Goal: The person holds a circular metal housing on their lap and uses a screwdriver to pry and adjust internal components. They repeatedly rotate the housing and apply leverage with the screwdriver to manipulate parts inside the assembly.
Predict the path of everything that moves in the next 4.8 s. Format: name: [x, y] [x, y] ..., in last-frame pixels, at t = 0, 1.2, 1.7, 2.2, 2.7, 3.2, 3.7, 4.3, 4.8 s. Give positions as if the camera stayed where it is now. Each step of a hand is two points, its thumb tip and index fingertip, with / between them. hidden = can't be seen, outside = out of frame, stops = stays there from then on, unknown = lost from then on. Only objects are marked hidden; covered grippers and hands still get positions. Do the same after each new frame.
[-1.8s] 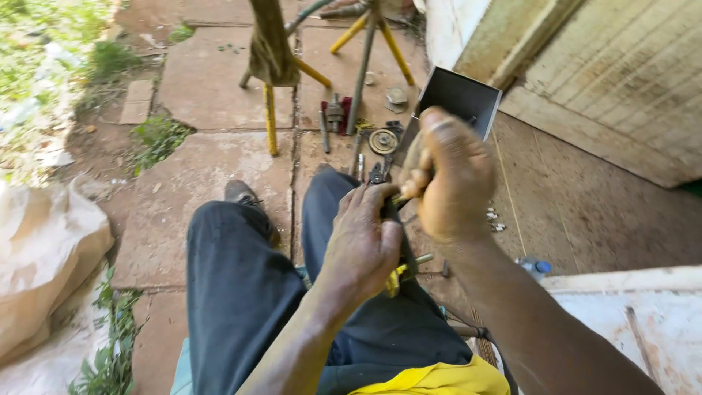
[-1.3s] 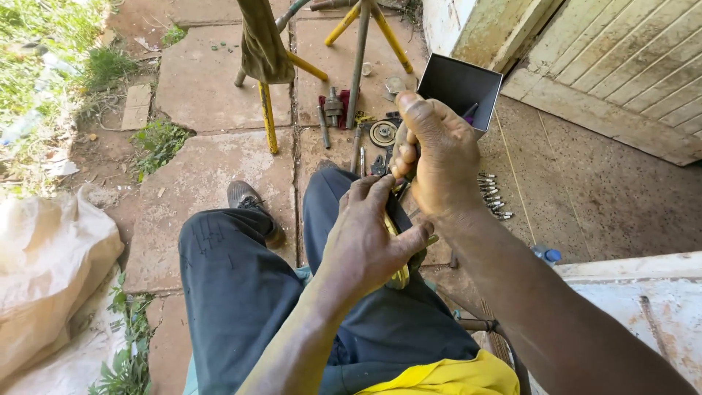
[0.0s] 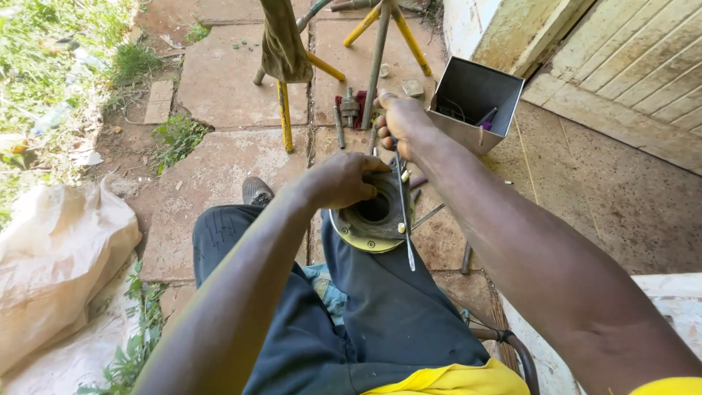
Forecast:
round metal housing with square studded flange: [371, 211] [377, 209] [357, 205] [353, 206] [347, 215] [353, 217] [344, 215] [352, 214] [353, 223]
long black-handled screwdriver: [399, 184] [409, 205] [381, 215] [371, 219] [366, 229] [380, 229] [374, 225] [377, 232] [381, 240]
left hand: [374, 194]/[387, 176] [371, 184]/[380, 158] [365, 179]/[369, 148] [306, 210]/[315, 186] [316, 181]/[332, 192] [315, 189]/[324, 196] [307, 186]/[318, 190] [315, 178]/[329, 188] [317, 182]/[331, 193]
right hand: [389, 88]/[379, 102] [404, 154]/[417, 160] [409, 220]/[415, 184] [394, 226]/[413, 200] [386, 232]/[397, 209] [392, 230]/[414, 209] [392, 216]/[406, 210] [404, 240]/[431, 233] [407, 231]/[434, 232]

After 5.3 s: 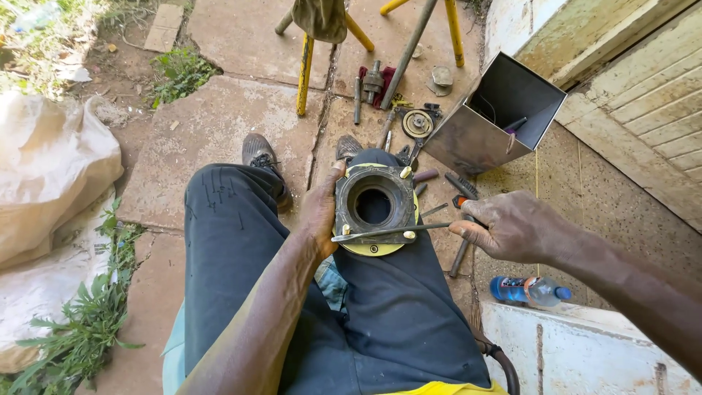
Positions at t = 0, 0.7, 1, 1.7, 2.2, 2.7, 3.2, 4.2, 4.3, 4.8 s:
round metal housing with square studded flange: [373, 207] [384, 223] [385, 227] [386, 231] [398, 233] [425, 260] [406, 239] [407, 240] [406, 239] [397, 233]
long black-handled screwdriver: [426, 227] [429, 253] [428, 259] [425, 266] [434, 247] [451, 257] [447, 254] [490, 221] [488, 245] [469, 268]
left hand: [339, 167]/[351, 181] [350, 178]/[352, 192] [349, 184]/[348, 195] [357, 183]/[358, 190] [365, 194]/[383, 201] [413, 229]/[415, 217] [374, 202]/[379, 203] [366, 205]/[379, 211] [365, 205]/[378, 210] [356, 207]/[375, 203]
right hand: [457, 223]/[480, 229] [452, 251]/[476, 266] [451, 258]/[475, 272] [434, 274]/[445, 269] [441, 251]/[440, 234] [443, 264]/[451, 232] [445, 263]/[450, 240] [483, 262]/[456, 253] [474, 270]/[451, 268] [496, 271]/[468, 315]

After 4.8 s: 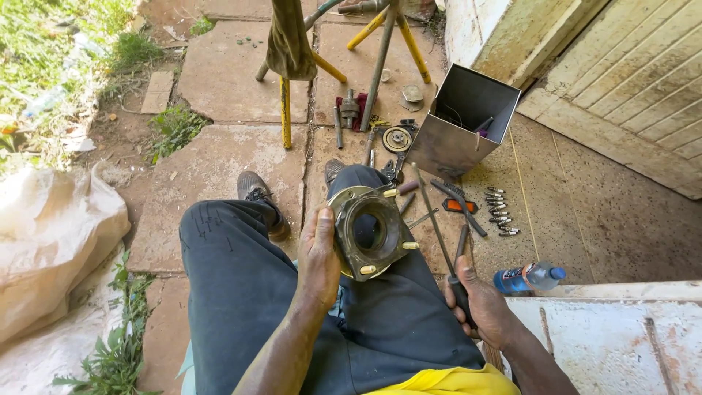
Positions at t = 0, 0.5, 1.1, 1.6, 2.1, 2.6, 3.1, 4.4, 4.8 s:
round metal housing with square studded flange: [366, 232] [360, 237] [362, 234] [354, 237] [343, 242] [331, 242] [334, 236] [311, 247] [322, 249]
long black-handled screwdriver: [446, 258] [417, 256] [425, 275] [400, 251] [378, 231] [362, 220] [367, 213] [357, 220] [360, 220]
left hand: [326, 213]/[344, 208] [322, 218]/[338, 213] [316, 226]/[336, 216] [310, 223]/[323, 222] [294, 229]/[312, 231] [280, 238]/[306, 228] [292, 232]/[295, 219] [300, 232]/[308, 217] [307, 236]/[309, 221]
right hand: [470, 257]/[453, 303] [436, 244]/[444, 298] [448, 278]/[422, 323] [416, 253]/[406, 294] [391, 231]/[412, 267] [377, 218]/[407, 251] [378, 210]/[408, 236] [362, 225]/[384, 223] [374, 209]/[390, 221]

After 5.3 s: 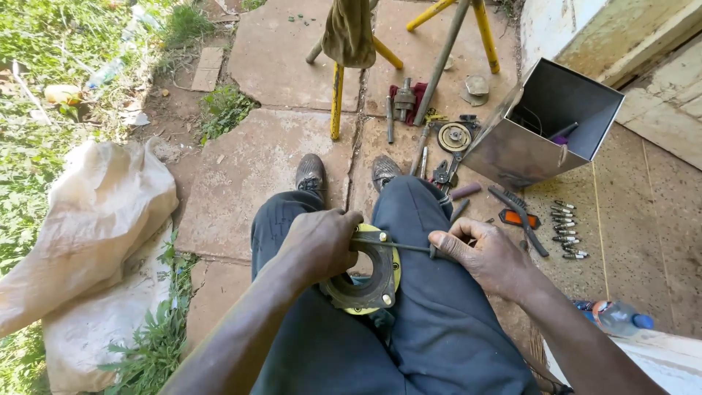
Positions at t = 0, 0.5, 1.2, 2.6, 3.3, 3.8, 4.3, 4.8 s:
round metal housing with square studded flange: [360, 270] [359, 272] [365, 265] [367, 274] [374, 304] [373, 323] [364, 287] [368, 293]
long black-handled screwdriver: [412, 248] [415, 253] [408, 237] [401, 225] [409, 249] [398, 255] [377, 227] [380, 250]
left hand: [347, 254]/[352, 230] [359, 258]/[348, 229] [349, 257]/[322, 225] [342, 250]/[338, 233] [336, 291]/[327, 257] [353, 301]/[359, 280] [338, 255]/[343, 246] [346, 252]/[347, 246]
right hand: [433, 239]/[449, 257] [433, 238]/[445, 257] [438, 208]/[448, 226] [437, 160]/[437, 169] [465, 155]/[455, 160] [433, 142]/[420, 150] [369, 120]/[380, 130] [357, 147]/[366, 147]

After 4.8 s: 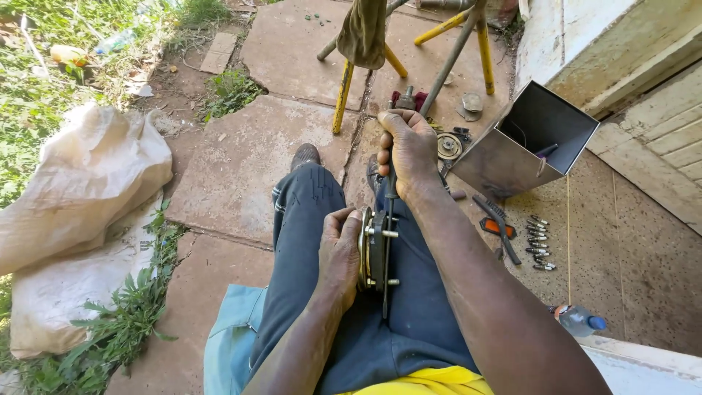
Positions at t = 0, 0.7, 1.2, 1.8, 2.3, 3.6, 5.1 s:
long black-handled screwdriver: [389, 214] [389, 220] [388, 221] [391, 219] [385, 216] [386, 225] [410, 215]
left hand: [361, 209]/[359, 209] [378, 221]/[364, 220] [374, 213]/[358, 215] [375, 221]/[381, 220] [373, 223]/[372, 220] [369, 217]/[373, 221] [385, 213]/[390, 211]
right hand: [383, 117]/[390, 119] [388, 145]/[390, 151] [384, 151]/[390, 155] [392, 132]/[397, 137] [372, 141]/[379, 142] [372, 150]/[378, 168] [393, 137]/[409, 149]

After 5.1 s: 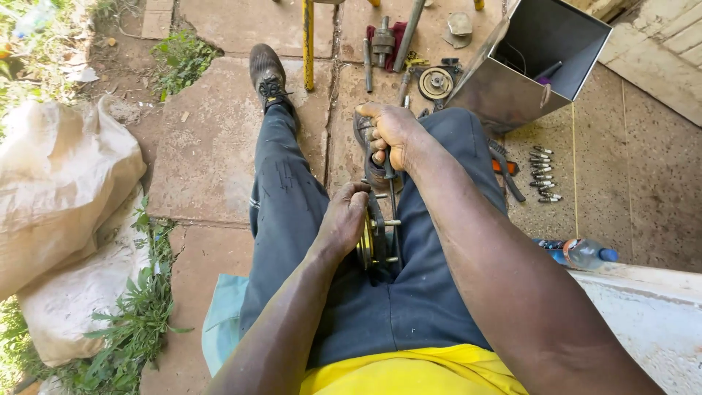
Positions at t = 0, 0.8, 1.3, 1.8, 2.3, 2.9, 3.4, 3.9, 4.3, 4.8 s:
long black-handled screwdriver: [393, 195] [391, 211] [389, 144] [381, 159] [374, 249] [391, 278] [339, 231] [388, 263] [358, 234] [378, 243]
left hand: [364, 197]/[372, 190] [360, 191]/[368, 196] [357, 197]/[368, 199] [357, 196]/[371, 200] [360, 186]/[364, 193] [362, 191]/[366, 192] [360, 189]/[361, 190] [365, 182]/[361, 184] [370, 194]/[378, 198] [380, 197]/[382, 200]
right hand: [360, 106]/[381, 118] [378, 116]/[391, 138] [398, 64]/[397, 78] [385, 24]/[377, 46] [427, 157]/[397, 198] [463, 218]/[431, 243] [292, 141]/[297, 170] [406, 239]/[392, 253] [301, 143]/[317, 168] [331, 142]/[341, 161]

